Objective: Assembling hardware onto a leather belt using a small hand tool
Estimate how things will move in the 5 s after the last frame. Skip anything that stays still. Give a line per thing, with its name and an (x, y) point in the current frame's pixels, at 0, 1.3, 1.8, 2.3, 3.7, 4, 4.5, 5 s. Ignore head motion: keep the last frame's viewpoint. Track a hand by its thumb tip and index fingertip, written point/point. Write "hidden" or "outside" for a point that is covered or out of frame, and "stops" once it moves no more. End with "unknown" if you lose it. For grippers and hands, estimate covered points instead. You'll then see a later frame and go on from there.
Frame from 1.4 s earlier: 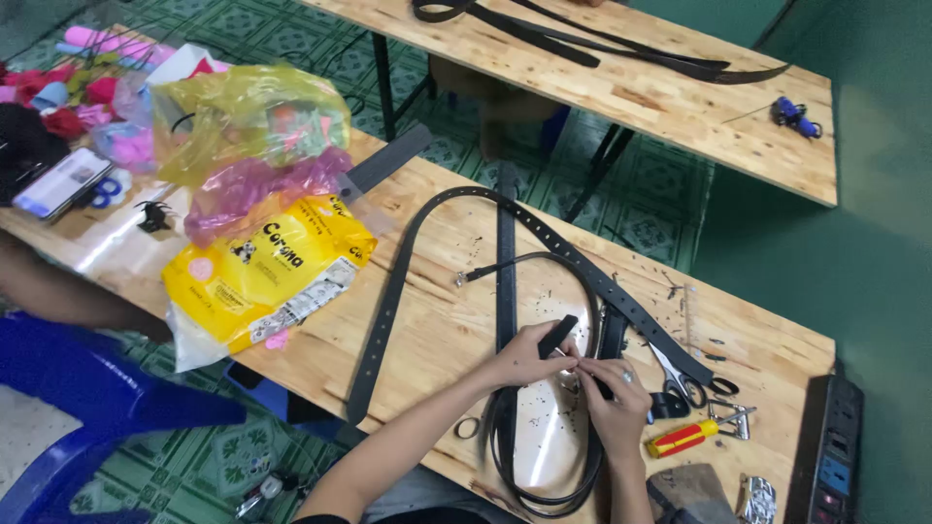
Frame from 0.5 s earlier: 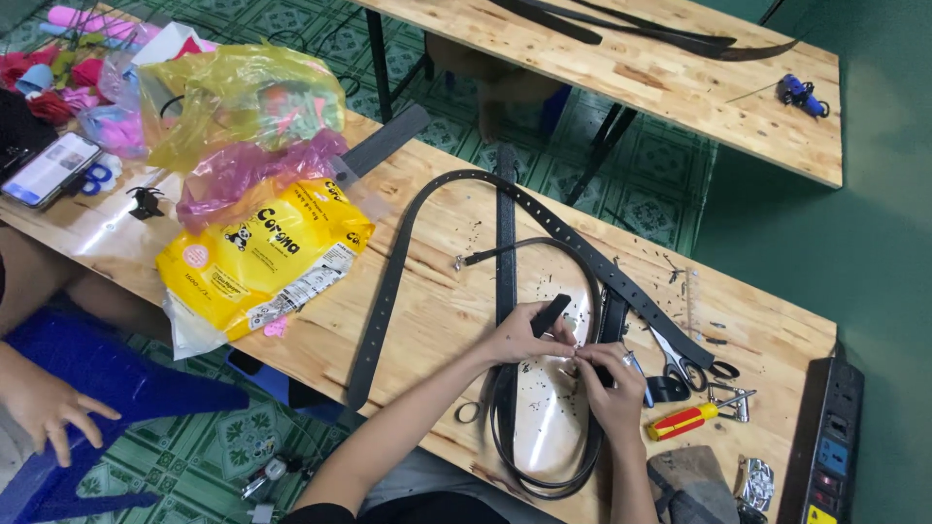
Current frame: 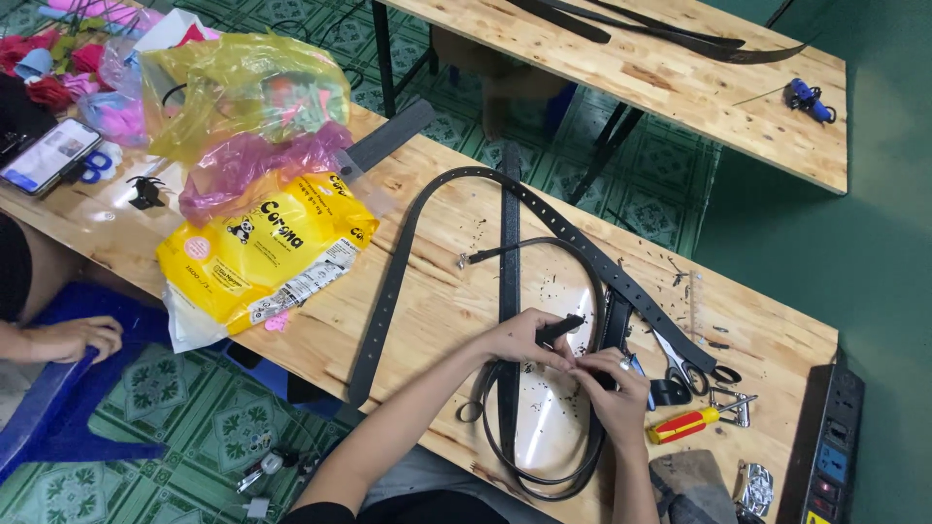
left hand: (569, 372)/(563, 357) (577, 364)/(563, 340) (574, 371)/(564, 350) (573, 363)/(557, 334) (579, 365)/(568, 351) (578, 365)/(570, 351) (582, 368)/(571, 358) (581, 368)/(579, 356)

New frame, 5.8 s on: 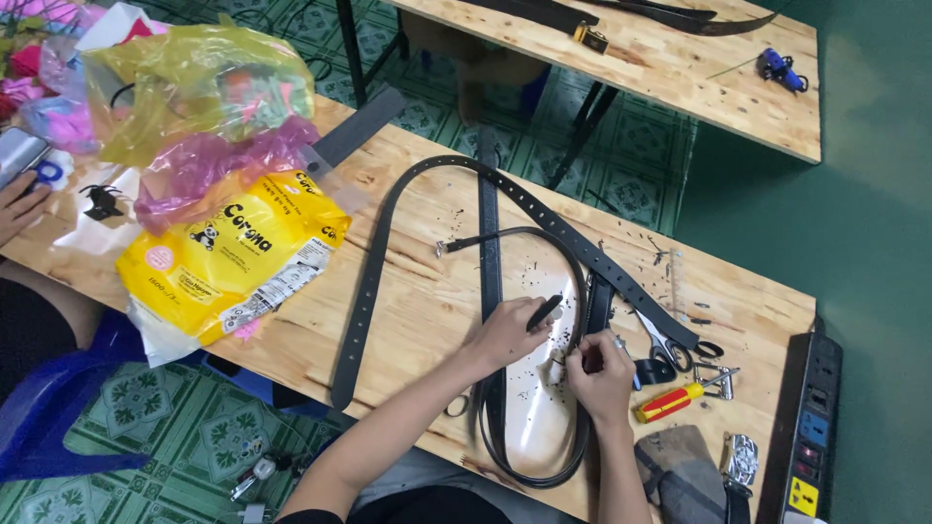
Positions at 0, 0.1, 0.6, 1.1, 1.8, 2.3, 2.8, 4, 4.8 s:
left hand: (548, 327)/(545, 320) (541, 325)/(540, 321) (554, 333)/(556, 327) (567, 345)/(549, 337) (562, 343)/(556, 329) (564, 345)/(560, 334) (560, 344)/(561, 338) (573, 337)/(573, 335) (571, 333)/(571, 334)
right hand: (578, 352)/(582, 352) (580, 350)/(583, 352) (578, 345)/(582, 348) (569, 344)/(572, 347) (564, 343)/(564, 345) (561, 350)/(564, 353) (561, 351)/(562, 352) (575, 342)/(578, 344) (577, 336)/(573, 336)

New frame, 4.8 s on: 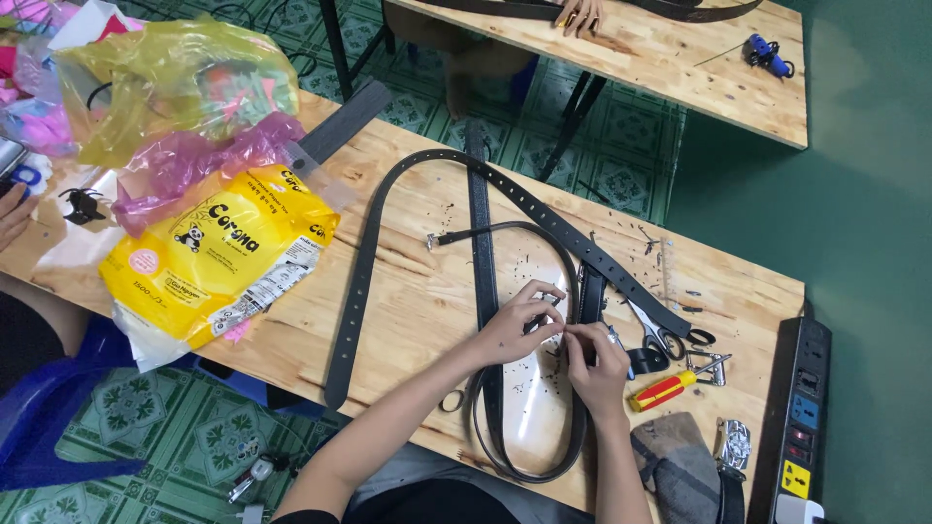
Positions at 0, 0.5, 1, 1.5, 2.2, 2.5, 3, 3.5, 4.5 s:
black-handled scissors: (654, 330) (654, 330) (654, 330) (654, 330) (654, 330) (654, 330) (658, 333) (676, 343) (684, 325)
left hand: (563, 324)/(562, 325) (565, 333)/(564, 326) (561, 332)/(558, 328) (560, 338)/(560, 333) (540, 292)/(540, 291) stops
right hand: (569, 328)/(564, 327) (568, 330)/(563, 332) (565, 330)/(565, 331) (570, 333)/(569, 333) (639, 334)/(644, 325) (669, 355)/(666, 344) (665, 355)/(668, 347) (678, 367)/(689, 348) (681, 356)/(702, 324)

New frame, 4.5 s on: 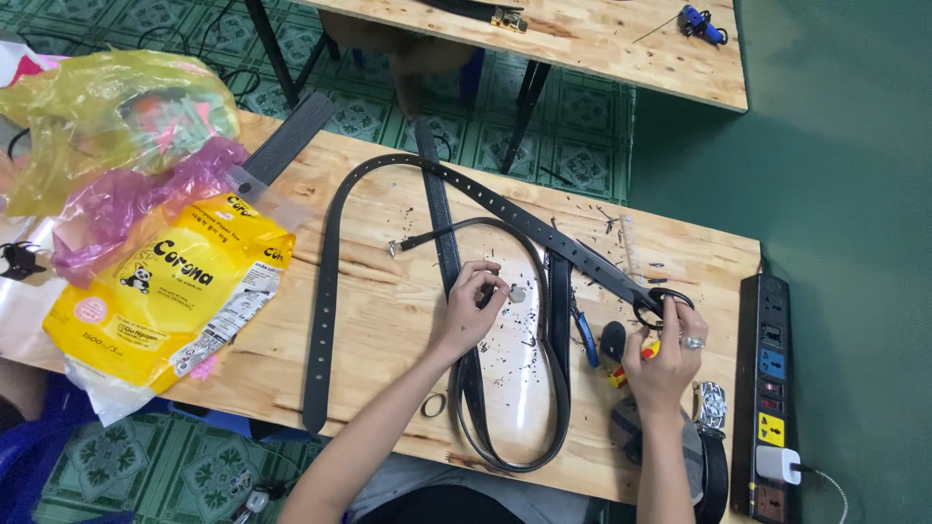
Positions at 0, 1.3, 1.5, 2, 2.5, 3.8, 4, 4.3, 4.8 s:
black-handled scissors: (645, 301) (537, 312) stops
right hand: (648, 330)/(663, 297) (543, 333)/(553, 320) stops

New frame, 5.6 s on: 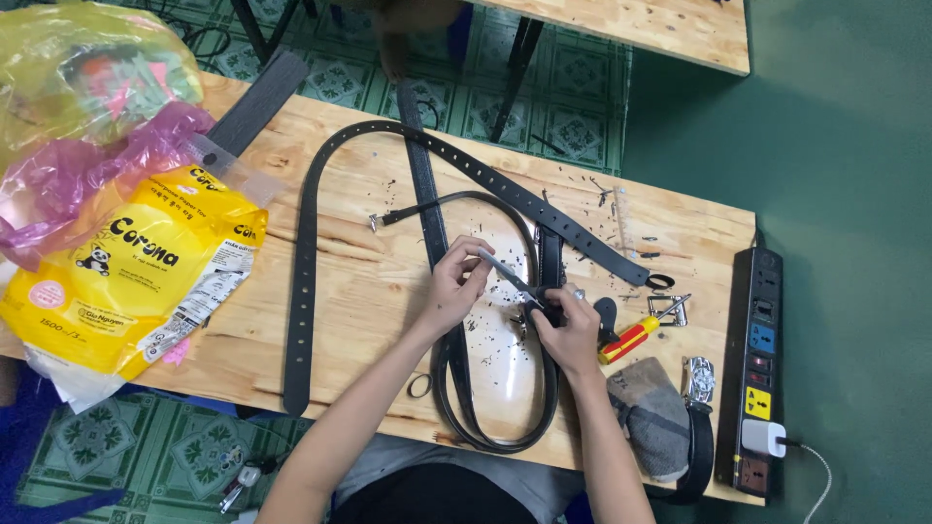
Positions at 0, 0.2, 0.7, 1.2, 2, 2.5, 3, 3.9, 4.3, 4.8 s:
black-handled scissors: (526, 290) (530, 287) (526, 291) (526, 292) (530, 290) (552, 269) (552, 276) (534, 285) stops
left hand: (489, 256)/(494, 259) (485, 255)/(490, 259) (488, 259)/(492, 263) (488, 257)/(492, 261) (485, 255)/(491, 261) (475, 262)/(494, 254) (506, 288)/(503, 275) (498, 271)/(488, 249) stops
right hand: (536, 309)/(544, 296) (540, 310)/(549, 296) (533, 314)/(542, 298) (533, 314)/(543, 295) (533, 313)/(543, 295) (549, 297)/(564, 287) (552, 302)/(561, 290) (543, 308)/(555, 290) stops

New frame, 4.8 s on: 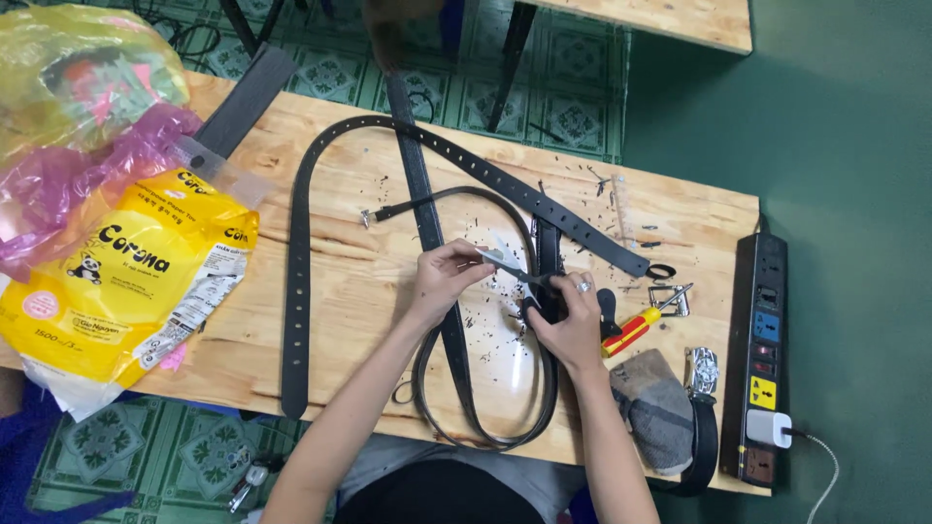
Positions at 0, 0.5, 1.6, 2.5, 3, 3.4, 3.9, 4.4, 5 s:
right hand: (535, 304)/(549, 283) (531, 312)/(548, 293) (526, 312)/(541, 303) (528, 308)/(544, 300) (529, 314)/(548, 298) (527, 313)/(545, 302) stops

